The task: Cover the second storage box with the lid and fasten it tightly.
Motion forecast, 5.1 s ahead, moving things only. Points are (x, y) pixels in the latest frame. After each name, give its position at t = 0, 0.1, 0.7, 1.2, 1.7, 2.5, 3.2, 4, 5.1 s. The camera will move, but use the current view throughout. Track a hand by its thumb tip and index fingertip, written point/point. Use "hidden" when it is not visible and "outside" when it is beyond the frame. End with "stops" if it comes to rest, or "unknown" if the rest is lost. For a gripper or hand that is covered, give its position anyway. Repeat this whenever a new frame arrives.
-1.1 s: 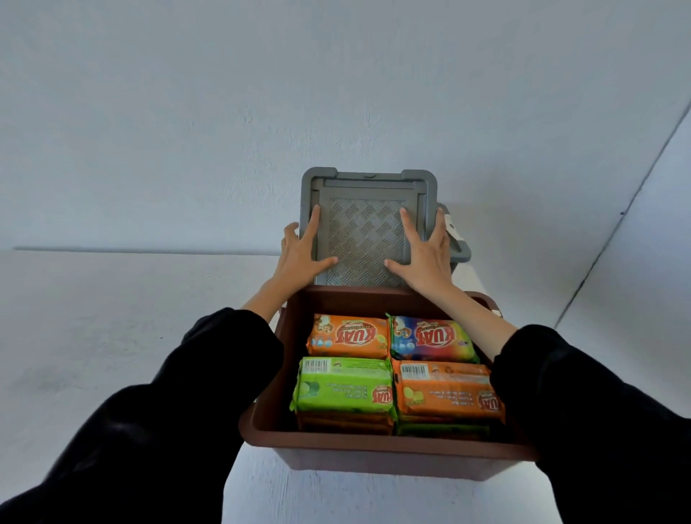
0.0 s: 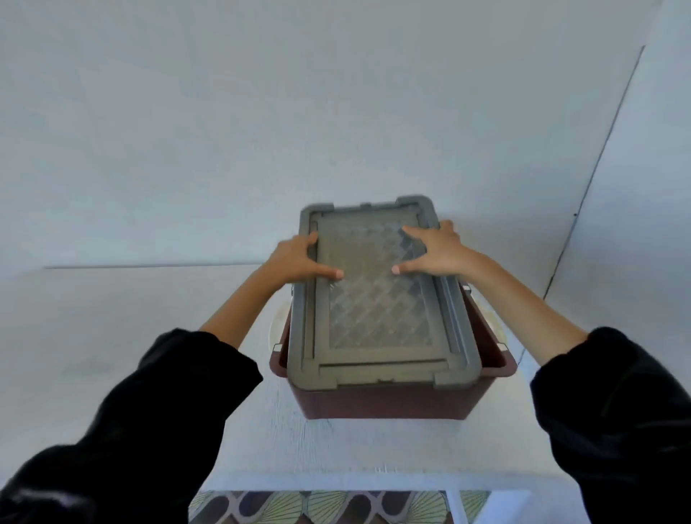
gray textured plastic lid: (376, 286) (379, 312) (375, 329) (383, 328) (383, 318) (376, 320) (386, 319) (386, 318) (228, 327)
brown storage box with barcode sticker: (389, 373) (389, 373) (389, 373) (389, 373) (389, 373) (389, 373) (389, 373) (387, 376) (248, 381)
left hand: (346, 273)/(320, 232) (346, 294)/(327, 264) (379, 277)/(389, 255) (343, 295)/(352, 283) (334, 302)/(332, 281) (328, 308)/(292, 260) (352, 295)/(341, 266) (348, 303)/(328, 280) (179, 315)/(177, 293)
right hand: (389, 269)/(404, 223) (390, 290)/(400, 249) (383, 338)/(400, 297) (417, 341)/(405, 304) (420, 295)/(421, 275) (423, 305)/(441, 277) (419, 295)/(431, 267) (433, 305)/(435, 282) (270, 315)/(291, 286)

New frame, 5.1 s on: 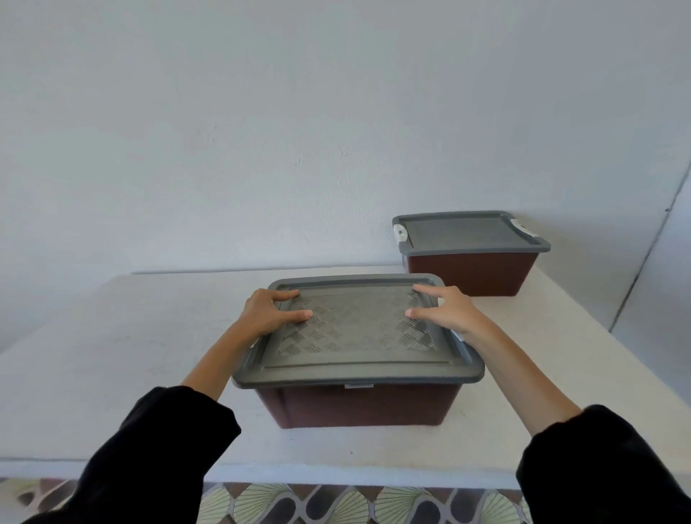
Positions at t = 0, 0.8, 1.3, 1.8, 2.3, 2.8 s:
gray textured plastic lid: (357, 325) (307, 331) (309, 321) (314, 284) (319, 254) (322, 240)
brown storage box with barcode sticker: (358, 380) (290, 395) (290, 380) (300, 326) (311, 283) (315, 263)
left hand: (314, 313)/(301, 293) (304, 337)/(307, 314) (303, 326)/(308, 309) (309, 291)/(311, 286) (315, 258)/(319, 253) (318, 243)/(322, 237)
right hand: (403, 313)/(411, 285) (318, 335)/(325, 317) (324, 318)/(330, 300) (329, 282)/(330, 279) (334, 251)/(336, 257) (334, 236)/(337, 242)

